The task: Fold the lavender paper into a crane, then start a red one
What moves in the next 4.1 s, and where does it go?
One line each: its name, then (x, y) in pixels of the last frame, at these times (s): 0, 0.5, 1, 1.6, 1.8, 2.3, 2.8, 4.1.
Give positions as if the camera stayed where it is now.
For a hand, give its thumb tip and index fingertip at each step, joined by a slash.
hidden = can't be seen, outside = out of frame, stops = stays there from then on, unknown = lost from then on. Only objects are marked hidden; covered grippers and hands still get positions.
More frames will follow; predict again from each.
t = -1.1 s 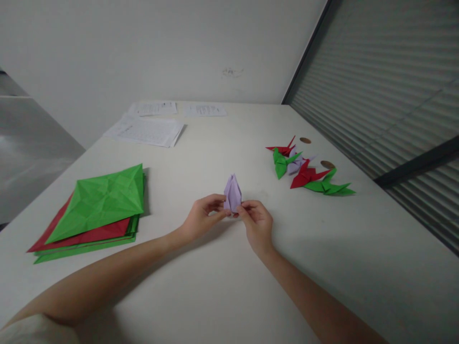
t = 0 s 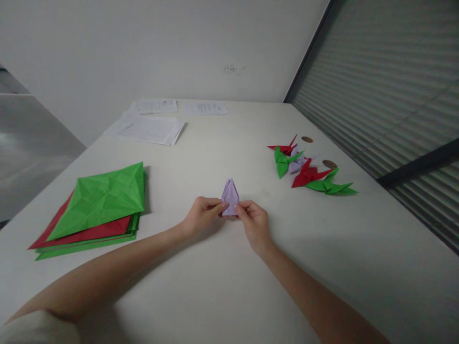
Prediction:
left hand: (231, 204)/(226, 217) (234, 211)/(227, 213) (235, 210)/(230, 212) (234, 211)/(229, 210) (234, 214)/(230, 207) (233, 213)/(225, 196) (231, 208)/(227, 202) (233, 211)/(231, 211)
right hand: (234, 205)/(235, 207) (232, 207)/(233, 203) (231, 207)/(233, 208) (229, 209)/(232, 211) (231, 209)/(236, 214) (231, 208)/(235, 211) (232, 208)/(237, 198) (230, 211)/(235, 213)

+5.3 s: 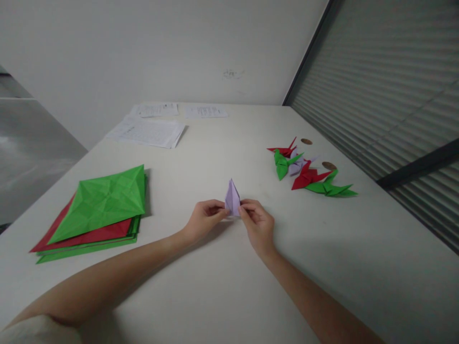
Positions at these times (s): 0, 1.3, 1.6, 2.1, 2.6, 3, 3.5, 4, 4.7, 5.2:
lavender origami paper: (232, 201) (232, 207) (230, 210) (231, 215) (230, 224) (229, 224) (227, 226) (228, 226) (231, 222) (228, 211)
left hand: (232, 211)/(230, 210) (231, 211)/(224, 202) (229, 210)/(228, 208) (229, 212)/(228, 211) (234, 214)/(229, 210) (232, 212)/(228, 210) (233, 210)/(228, 209) (232, 210)/(229, 200) (237, 223)/(231, 218) (231, 209)/(222, 210)
right hand: (240, 207)/(239, 210) (235, 211)/(235, 206) (234, 216)/(233, 213) (233, 219)/(233, 216) (233, 214)/(236, 207) (231, 214)/(233, 208) (229, 215)/(231, 211) (229, 215)/(231, 211) (233, 211)/(236, 206) (229, 215)/(230, 207)

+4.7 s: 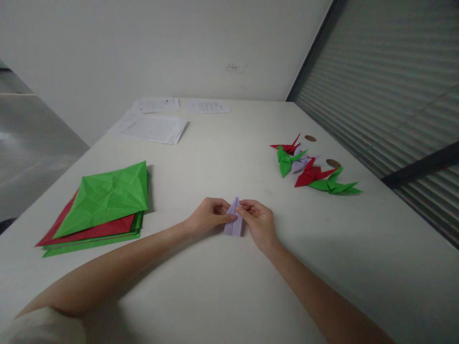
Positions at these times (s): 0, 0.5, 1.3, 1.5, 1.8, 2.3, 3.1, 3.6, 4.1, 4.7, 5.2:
lavender origami paper: (234, 219) (230, 208) (229, 212) (229, 213) (229, 215) (233, 209) (232, 200) (230, 200) (233, 200) (235, 199) (235, 205)
left hand: (239, 219)/(234, 215) (234, 206)/(225, 207) (233, 204)/(227, 206) (230, 200)/(227, 200) (231, 202)/(226, 203) (231, 204)/(220, 200) (240, 219)/(236, 200) (235, 210)/(227, 184) (236, 210)/(233, 200) (235, 209)/(229, 206) (235, 209)/(226, 207)
right hand: (236, 208)/(239, 203) (232, 211)/(233, 204) (226, 220)/(228, 221) (227, 220)/(233, 227) (225, 223)/(227, 226) (228, 215)/(232, 225) (230, 224)/(230, 201) (237, 209)/(239, 193) (238, 208)/(238, 206) (236, 210)/(238, 209) (240, 211)/(236, 211)

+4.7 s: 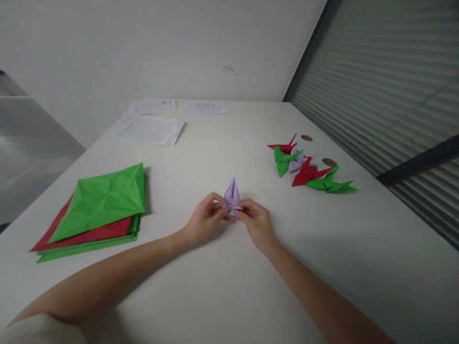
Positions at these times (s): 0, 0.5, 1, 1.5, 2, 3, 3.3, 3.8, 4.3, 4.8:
left hand: (233, 210)/(226, 207) (232, 210)/(223, 208) (234, 210)/(229, 201) (232, 210)/(231, 200) (232, 210)/(225, 216) (233, 214)/(232, 200) (231, 208)/(225, 189) (232, 208)/(225, 192) (234, 211)/(229, 201) (232, 210)/(228, 210)
right hand: (234, 211)/(236, 209) (237, 211)/(233, 212) (233, 209)/(241, 199) (232, 208)/(234, 204) (231, 210)/(233, 209) (234, 214)/(230, 211) (239, 207)/(241, 198) (237, 207)/(239, 200) (236, 210)/(239, 206) (237, 210)/(233, 209)

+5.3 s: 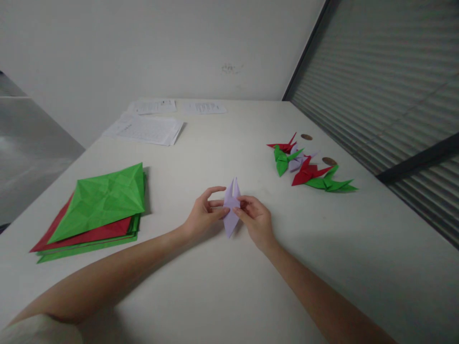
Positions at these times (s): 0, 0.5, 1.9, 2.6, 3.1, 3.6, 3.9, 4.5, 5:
lavender origami paper: (232, 207) (231, 206) (232, 208) (221, 221) (216, 224) (232, 204) (235, 217) (232, 221) (228, 215)
left hand: (233, 211)/(227, 191) (233, 207)/(228, 206) (235, 213)/(230, 211) (229, 202)/(226, 201) (230, 204)/(227, 204) (257, 180)/(250, 184) (257, 198)/(252, 194) (258, 206)/(251, 201) (258, 203)/(250, 199)
right hand: (234, 209)/(236, 201) (233, 207)/(234, 203) (233, 207)/(239, 214) (224, 220)/(230, 225) (234, 204)/(231, 190) (254, 185)/(259, 176) (257, 194)/(263, 186) (259, 201)/(259, 194) (263, 201)/(262, 201)

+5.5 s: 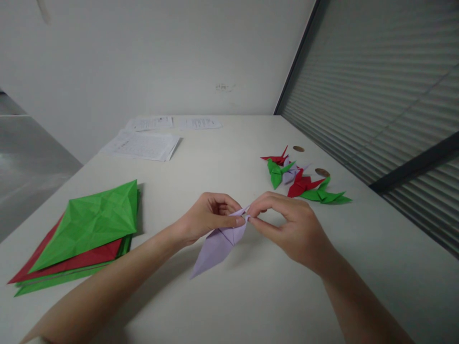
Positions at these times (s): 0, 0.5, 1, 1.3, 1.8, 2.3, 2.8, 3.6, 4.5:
lavender origami paper: (222, 240) (223, 230) (221, 224) (221, 225) (220, 224) (221, 224) (222, 223) (227, 227) (232, 227)
left hand: (248, 224)/(242, 216) (244, 206)/(241, 204) (241, 199)/(239, 201) (242, 200)/(239, 201) (241, 201)/(237, 202) (241, 201)/(239, 202) (239, 201)/(237, 204) (245, 207)/(239, 208) (246, 211)/(242, 210)
right hand: (254, 214)/(251, 220) (248, 204)/(240, 207) (243, 204)/(238, 202) (243, 203)/(239, 202) (240, 203)/(238, 201) (240, 202)/(241, 197) (241, 202)/(239, 205) (244, 201)/(245, 204) (245, 199)/(245, 203)

